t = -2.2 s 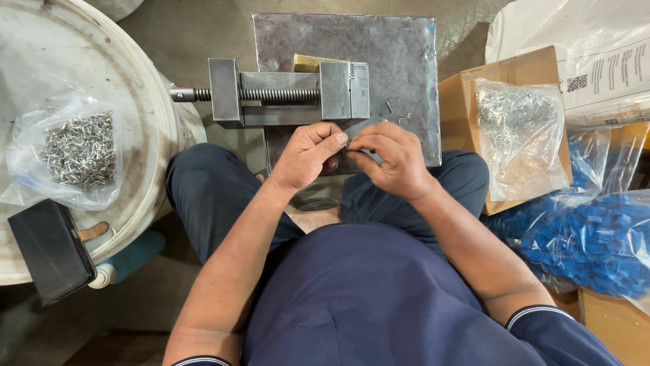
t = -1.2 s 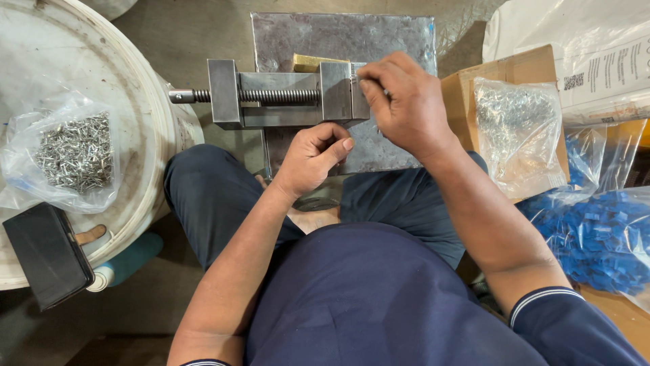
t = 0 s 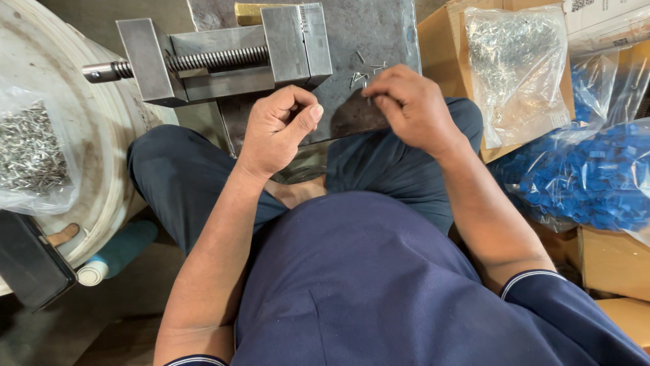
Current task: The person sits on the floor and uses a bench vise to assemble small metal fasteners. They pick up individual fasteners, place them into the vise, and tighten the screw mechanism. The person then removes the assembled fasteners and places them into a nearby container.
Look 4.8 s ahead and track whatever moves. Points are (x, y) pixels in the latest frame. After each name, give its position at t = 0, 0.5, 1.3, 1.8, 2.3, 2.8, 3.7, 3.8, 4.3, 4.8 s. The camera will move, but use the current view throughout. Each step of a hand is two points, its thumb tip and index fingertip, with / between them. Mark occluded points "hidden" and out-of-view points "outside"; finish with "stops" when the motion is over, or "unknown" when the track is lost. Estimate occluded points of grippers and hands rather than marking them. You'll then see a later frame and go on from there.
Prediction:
small silver metal pin: (368, 99) (380, 92) (361, 109) (333, 105) (316, 30) (313, 29) hidden hidden hidden hidden
small silver metal pin: hidden hidden hidden hidden hidden hidden (363, 87) (363, 87) (364, 88) (352, 98)
left hand: (321, 111)/(317, 115) (320, 112)/(316, 116) (332, 117)/(331, 99) (327, 109)/(322, 121) (328, 108)/(328, 110) (329, 108)/(327, 109) (322, 114)/(320, 113) (324, 115)/(321, 113) (324, 114)/(322, 113) (336, 118)/(333, 93)
right hand: (381, 97)/(373, 90) (390, 97)/(392, 88) (374, 98)/(374, 104) (338, 106)/(338, 100) (324, 29)/(328, 23) (330, 34)/(327, 22) (365, 97)/(373, 96) (367, 94)/(374, 91) (368, 98)/(372, 92) (363, 99)/(362, 102)

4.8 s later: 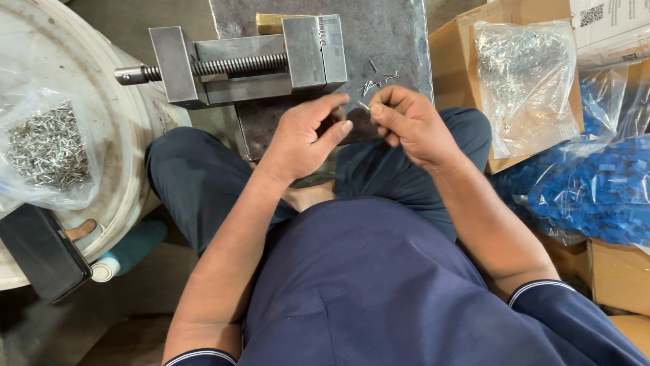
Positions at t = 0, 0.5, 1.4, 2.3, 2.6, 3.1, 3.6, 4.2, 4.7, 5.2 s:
small silver metal pin: (364, 106) (346, 115) (347, 54) (329, 33) (329, 31) hidden hidden hidden hidden hidden
small silver metal pin: hidden hidden (340, 107) (343, 106) (344, 106) (335, 112) (351, 62) (333, 40) hidden hidden
left hand: (348, 126)/(346, 101) (341, 117)/(336, 124) (335, 108)/(335, 123) (338, 108)/(337, 124) (338, 107)/(339, 122) (327, 109)/(330, 127) (327, 106)/(336, 117) (334, 109)/(338, 117) (331, 114)/(335, 115) (326, 116)/(327, 120)
right hand: (375, 107)/(374, 110) (353, 117)/(353, 109) (363, 52)/(368, 47) (336, 32)/(340, 24) (338, 34)/(338, 24) (340, 116)/(340, 106) (357, 64)/(360, 60) (342, 37)/(345, 33) (386, 59)/(389, 52) (375, 89)/(377, 80)

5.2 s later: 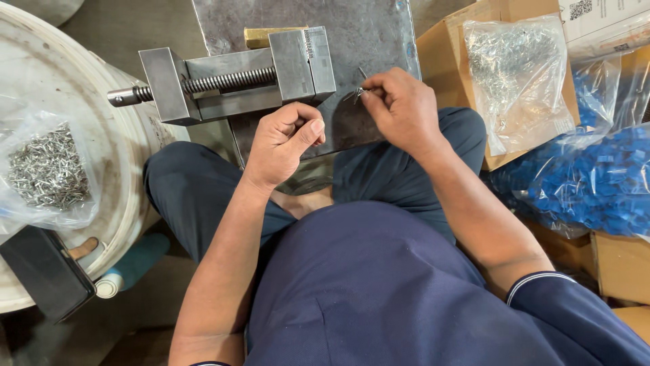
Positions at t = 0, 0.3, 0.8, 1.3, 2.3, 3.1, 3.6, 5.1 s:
small silver metal pin: (360, 91) (354, 93) (342, 122) (336, 121) (323, 51) (322, 49) (317, 56) hidden
left hand: (319, 124)/(321, 128) (320, 123)/(321, 128) (337, 128)/(337, 120) (328, 120)/(328, 132) (335, 120)/(336, 120) (334, 120)/(335, 121) (330, 121)/(331, 118) (343, 114)/(340, 105)
right hand: (367, 95)/(368, 85) (356, 94)/(358, 88) (347, 122)/(349, 121) (341, 125)/(343, 118) (328, 51)/(331, 48) (325, 52)/(329, 47) (356, 56)/(354, 44) (349, 100)/(354, 99)

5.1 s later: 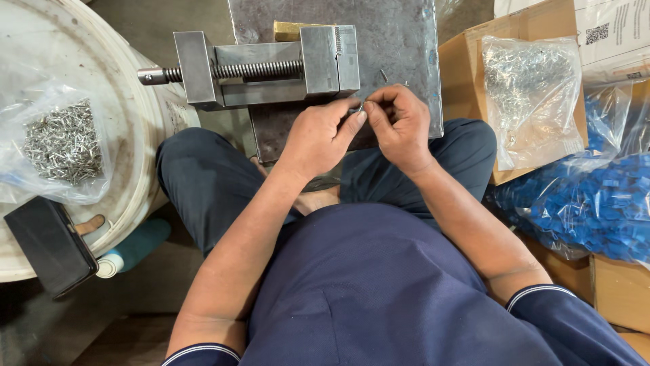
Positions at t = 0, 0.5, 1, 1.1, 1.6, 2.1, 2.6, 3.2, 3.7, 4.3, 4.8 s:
small silver metal pin: (362, 106) (362, 109) (356, 66) (352, 51) (347, 52) (344, 55) hidden hidden hidden hidden hidden
small silver metal pin: hidden hidden (363, 109) (362, 109) (363, 109) (360, 112) (355, 113) (349, 52) (349, 47) hidden hidden
left hand: (362, 115)/(359, 106) (359, 117)/(356, 116) (356, 116)/(357, 117) (357, 116)/(357, 117) (357, 117)/(360, 117) (355, 117)/(359, 122) (348, 118)/(355, 124) (355, 121)/(358, 112) (355, 121)/(358, 112) (344, 123)/(341, 123) (343, 122)/(339, 124)
right hand: (368, 103)/(373, 102) (371, 111)/(373, 107) (371, 66)/(379, 60) (364, 51)/(370, 44) (355, 51)/(361, 45) (372, 76)/(375, 68) (359, 111)/(364, 105) (357, 52)/(361, 44) (355, 52)/(354, 40) (368, 124)/(369, 118) (359, 128)/(359, 120)

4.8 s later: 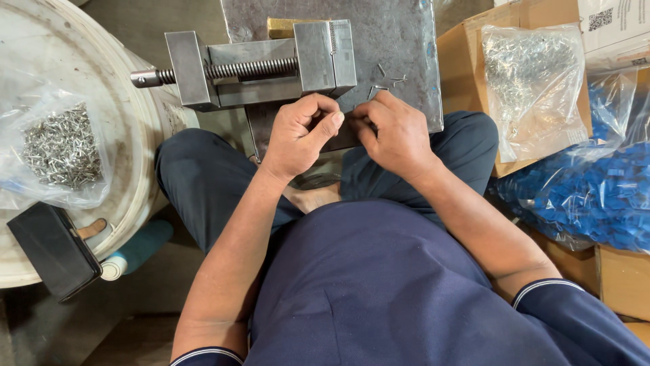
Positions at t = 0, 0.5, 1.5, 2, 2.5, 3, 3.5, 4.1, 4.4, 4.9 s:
small silver metal pin: (350, 116) (357, 116) (348, 49) (346, 50) (346, 47) (342, 60) (332, 63) hidden hidden hidden
small silver metal pin: (371, 91) (371, 91) (371, 91) (371, 91) (371, 91) (371, 91) (371, 91) (363, 101) (349, 114) (341, 59)
left hand: (341, 118)/(337, 120) (351, 121)/(352, 115) (354, 119)/(353, 109) (355, 120)/(354, 110) (356, 119)/(355, 110) (354, 120)/(352, 110) (345, 124)/(344, 115) (348, 124)/(345, 113) (354, 123)/(351, 121) (350, 118)/(348, 112)
right hand: (357, 124)/(358, 116) (366, 111)/(364, 115) (356, 50)/(361, 45) (352, 48)/(354, 45) (351, 46)/(355, 41) (348, 59)/(349, 51) (386, 87)/(390, 81) (362, 99)/(371, 93) (359, 109)/(363, 107) (349, 60)/(354, 52)

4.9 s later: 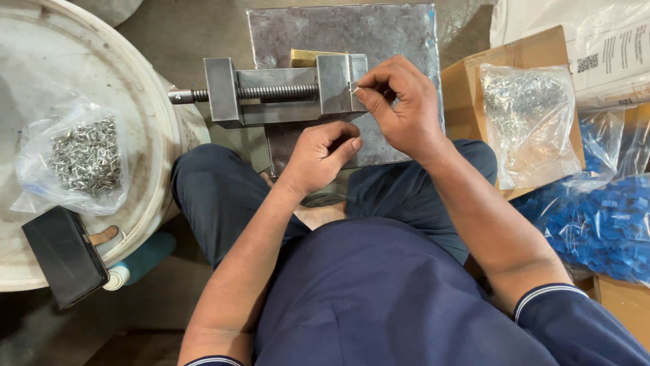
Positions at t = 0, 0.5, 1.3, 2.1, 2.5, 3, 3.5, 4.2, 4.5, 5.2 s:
small silver metal pin: hidden hidden (384, 121) (381, 132) (369, 132) (367, 135) (355, 91) (351, 95) stops
small silver metal pin: (389, 100) (389, 100) (389, 100) (389, 100) (389, 100) (389, 100) (389, 100) (389, 100) (390, 98) (362, 136)
right hand: (361, 91)/(366, 84) (363, 96)/(362, 89) (389, 120)/(394, 117) (382, 127)/(389, 122) (375, 126)/(381, 126) (373, 131)/(377, 129) (359, 91)/(363, 87) (398, 108)/(399, 101) (391, 107)/(395, 102) (368, 137)/(371, 133)

